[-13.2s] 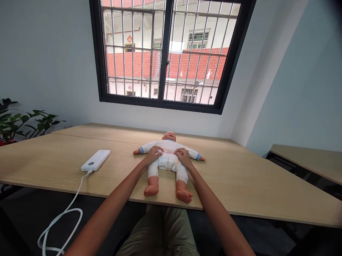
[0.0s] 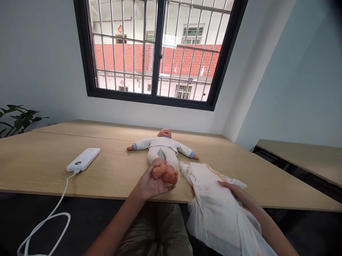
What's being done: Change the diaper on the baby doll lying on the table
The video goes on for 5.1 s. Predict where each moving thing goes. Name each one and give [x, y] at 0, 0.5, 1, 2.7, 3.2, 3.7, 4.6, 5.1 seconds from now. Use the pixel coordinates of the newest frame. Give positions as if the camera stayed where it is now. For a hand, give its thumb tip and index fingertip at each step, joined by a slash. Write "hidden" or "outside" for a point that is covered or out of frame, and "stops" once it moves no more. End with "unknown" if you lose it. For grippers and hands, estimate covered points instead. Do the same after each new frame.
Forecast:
white disposable diaper: [219, 208] [171, 190] [163, 188] [162, 166] [165, 151] [164, 154] stops
left hand: [161, 161]/[168, 164] [176, 124]/[180, 127] [166, 158]/[174, 161] [146, 175]/[146, 159] [160, 145]/[160, 143] [155, 140]/[152, 138] unknown
right hand: [217, 183]/[216, 186] [175, 171]/[175, 173] [172, 160]/[171, 160] [175, 166]/[174, 170] unknown

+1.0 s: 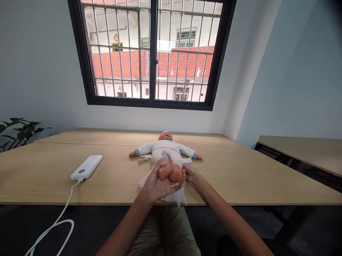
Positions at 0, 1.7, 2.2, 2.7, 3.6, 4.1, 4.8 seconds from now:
white disposable diaper: [167, 191] [165, 169] [166, 154] [166, 156] [170, 157] stops
left hand: [168, 161]/[176, 164] [148, 179]/[148, 163] [161, 148]/[161, 146] [156, 144]/[153, 142] unknown
right hand: [174, 162]/[173, 162] [178, 168]/[176, 172] unknown

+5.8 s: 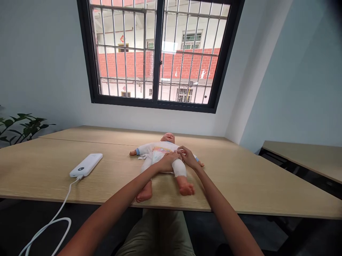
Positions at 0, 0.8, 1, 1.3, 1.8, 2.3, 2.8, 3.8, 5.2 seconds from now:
white disposable diaper: [161, 156] [160, 156] [161, 157] [160, 158] [161, 158] [164, 161] [162, 160] [159, 164] [163, 163]
left hand: [177, 172]/[183, 164] [179, 161]/[179, 156] [181, 164]/[180, 163] [180, 166]/[180, 163] [182, 176]/[187, 173] [168, 156]/[170, 154] [142, 159]/[141, 156] unknown
right hand: [178, 152]/[178, 152] [182, 151]/[182, 153] [180, 151]/[181, 152] [170, 151]/[170, 152] [168, 152]/[170, 150] [182, 144]/[182, 147] [179, 144]/[179, 146] [149, 156]/[143, 155] unknown

